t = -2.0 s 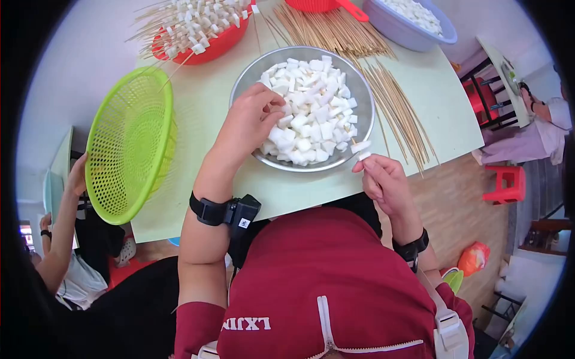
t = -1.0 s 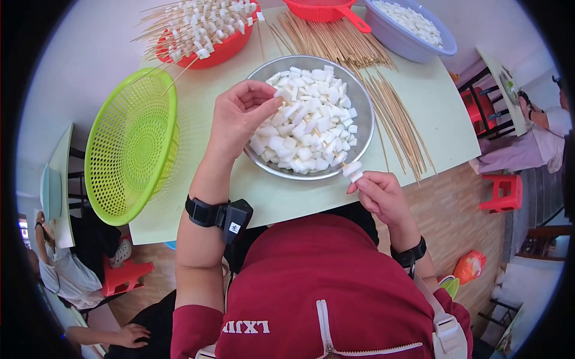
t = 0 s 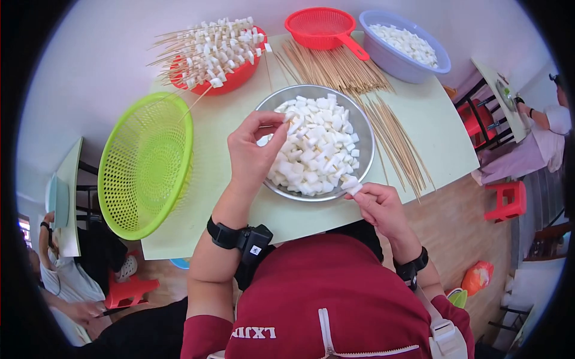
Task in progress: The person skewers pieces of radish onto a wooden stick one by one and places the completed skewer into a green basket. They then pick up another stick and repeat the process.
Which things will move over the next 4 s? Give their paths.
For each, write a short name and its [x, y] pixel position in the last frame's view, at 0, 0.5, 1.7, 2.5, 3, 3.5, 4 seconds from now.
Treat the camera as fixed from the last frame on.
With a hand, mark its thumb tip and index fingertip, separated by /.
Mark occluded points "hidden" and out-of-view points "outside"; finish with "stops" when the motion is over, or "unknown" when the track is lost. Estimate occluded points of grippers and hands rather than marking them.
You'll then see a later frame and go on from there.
wooden skewer loaded with radish: [328, 162] [322, 163] [362, 166] [347, 161] [323, 186] [166, 255] [104, 218]
white radish piece: [289, 118] [287, 114] [283, 99] [260, 109] [244, 118] [175, 131] [138, 174]
left hand: [285, 127]/[281, 118] [283, 126]/[280, 116] [273, 111]/[273, 100] [260, 121]/[254, 109] [249, 132]/[240, 117] [179, 160]/[176, 134] [115, 251]/[101, 239]
right hand: [358, 192]/[347, 201] [355, 189]/[344, 202] [367, 201]/[353, 206] [361, 193]/[351, 205] [353, 201]/[344, 213] [327, 201]/[316, 213] [166, 150]/[181, 161]

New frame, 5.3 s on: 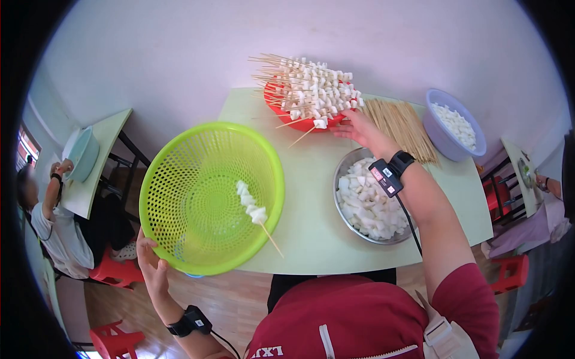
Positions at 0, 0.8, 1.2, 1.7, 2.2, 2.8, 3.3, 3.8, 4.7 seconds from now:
green plastic basket: [212, 197] [205, 218] [198, 234] [196, 148] [368, 94] [368, 103] [369, 108] stops
red basket of radish skewers: [310, 95] [281, 100] [289, 102] [289, 102] [289, 102] [289, 102] [289, 102] [289, 102] [269, 107]
left hand: [166, 261]/[154, 243] [157, 275]/[143, 262] [147, 288]/[130, 272] [106, 204]/[90, 163] [335, 73]/[328, 53] [340, 92]/[332, 77] [338, 94]/[333, 80] [340, 155]/[349, 148] [227, 122]/[232, 123]
right hand: [342, 110]/[339, 112] [308, 114]/[303, 113] [319, 119]/[316, 118] [363, 133]/[364, 137] [390, 136]/[388, 134] [404, 138]/[398, 131] [415, 134]/[411, 133] [421, 119]/[411, 126] [411, 122]/[403, 123]

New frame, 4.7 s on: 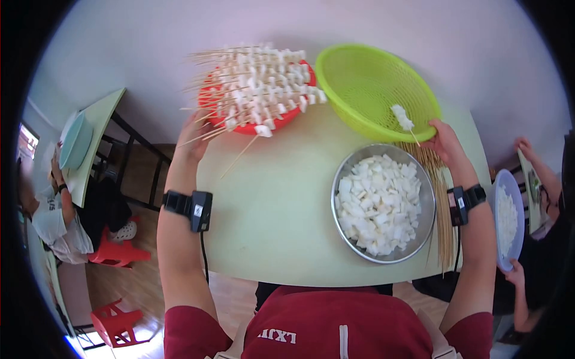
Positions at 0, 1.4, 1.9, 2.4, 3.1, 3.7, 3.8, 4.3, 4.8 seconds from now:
green plastic basket: [377, 94] [364, 88] [372, 95] [364, 94] [376, 95] stops
red basket of radish skewers: [257, 92] [231, 103] [241, 101] [240, 96] [247, 95] [248, 87] stops
thin wooden stick: hidden hidden hidden hidden hidden hidden hidden [453, 221] [464, 261]
left hand: [209, 109]/[216, 108] [243, 150]/[231, 131] [242, 144]/[228, 130] [220, 150]/[211, 137] [229, 130]/[231, 121] [228, 134]/[233, 133] [236, 156]/[241, 154] [366, 242]/[367, 236] [387, 238]/[391, 231]
right hand: [431, 119]/[420, 119] [412, 120]/[418, 104] [430, 135]/[431, 116] [406, 138]/[409, 126] [418, 140]/[421, 126] [435, 160]/[442, 137] [450, 184]/[454, 166] [455, 239]/[458, 236] [471, 247]/[471, 236]

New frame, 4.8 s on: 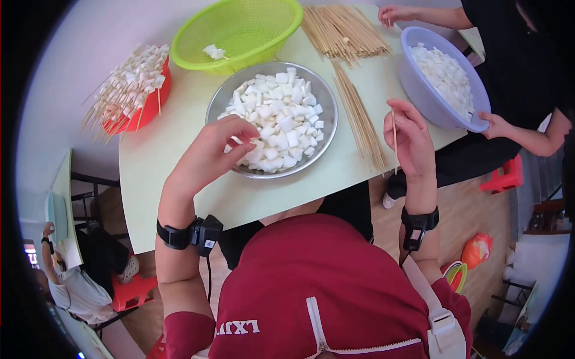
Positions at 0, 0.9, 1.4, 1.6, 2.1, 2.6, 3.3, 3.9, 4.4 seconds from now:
thin wooden stick: [394, 140] [381, 113] hidden hidden hidden hidden hidden hidden hidden
thin wooden stick: hidden hidden hidden hidden hidden hidden [377, 114] [394, 140] [279, 136]
white radish piece: [255, 142] [263, 118] [264, 119] [264, 118] [262, 118] [261, 117] [258, 113] [240, 103] [234, 101]
left hand: [251, 145]/[254, 136] [257, 127]/[260, 121] [259, 126]/[259, 117] [260, 127]/[258, 117] [259, 127]/[259, 116] [259, 127]/[258, 117] [256, 122]/[257, 114] [238, 110]/[239, 101] [233, 107]/[230, 97]
right hand: [395, 119]/[386, 106] [380, 112]/[377, 118] [367, 86]/[371, 86] [354, 46]/[354, 45] [350, 37]/[351, 37] [357, 35]/[358, 34] [398, 126]/[404, 124] [390, 120]/[389, 119] [308, 166]/[296, 146]

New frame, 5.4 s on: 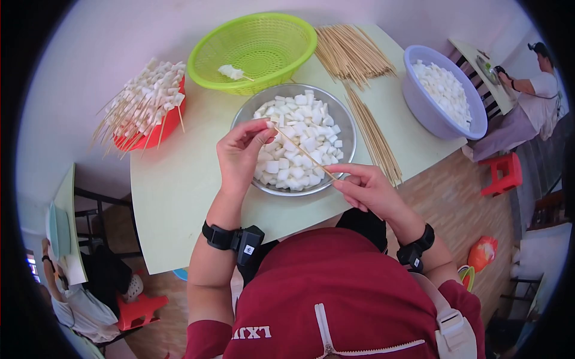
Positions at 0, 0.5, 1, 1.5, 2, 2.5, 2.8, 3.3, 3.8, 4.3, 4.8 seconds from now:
thin wooden stick: [314, 161] [313, 161] [313, 160] [304, 149] [285, 132] [274, 125] [276, 123] [290, 130] [363, 128] [364, 143] [366, 148]
white radish piece: [270, 125] [269, 124] [272, 124] [276, 125] [283, 129] [274, 124] [286, 131] [297, 138] [326, 144] [355, 150] [381, 157]
white radish piece: hidden hidden hidden hidden hidden hidden hidden hidden hidden [249, 143] [261, 113]
right hand: [339, 183]/[324, 171] [335, 178]/[321, 168] [330, 178]/[318, 165] [319, 168]/[309, 152] [295, 144]/[293, 133] [315, 157]/[307, 163] [306, 148]/[299, 156] [319, 130]/[304, 137] [352, 115]/[342, 115] [376, 155]/[366, 146] [372, 160]/[363, 139]

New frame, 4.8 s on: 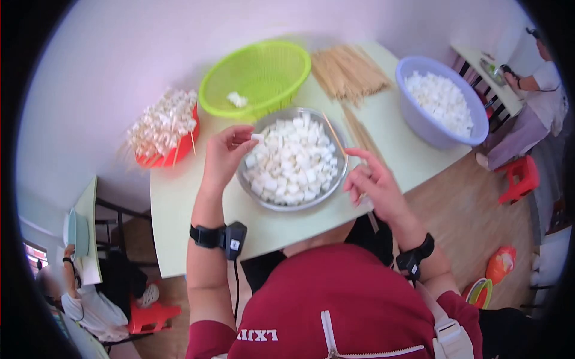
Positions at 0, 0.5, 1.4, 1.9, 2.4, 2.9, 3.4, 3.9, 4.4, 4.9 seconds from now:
thin wooden stick: [349, 163] [295, 139] [264, 137] [267, 143] [278, 129] [277, 104] [259, 108] [262, 95] [275, 97] [332, 141]
white radish piece: [364, 171] [329, 185] hidden hidden hidden hidden hidden [277, 109] [284, 108] [356, 160]
white radish piece: [257, 137] [236, 78] [218, 80] [219, 82] [242, 82] [267, 90] [234, 83] [257, 88] [274, 95] [344, 153]
left hand: [254, 145]/[253, 134] [236, 89]/[230, 76] [216, 90]/[212, 78] [216, 93]/[211, 81] [239, 93]/[234, 80] [260, 100]/[256, 86] [235, 93]/[228, 81] [259, 98]/[253, 88] [273, 107]/[267, 91] [250, 149]/[250, 142]
right hand: [354, 174]/[346, 155] [303, 150]/[286, 128] [270, 143]/[254, 115] [264, 148]/[254, 122] [276, 132]/[271, 102] [270, 104]/[273, 87] [295, 148]/[285, 143] [293, 128]/[283, 131] [300, 125]/[290, 131] [365, 169]/[355, 173]

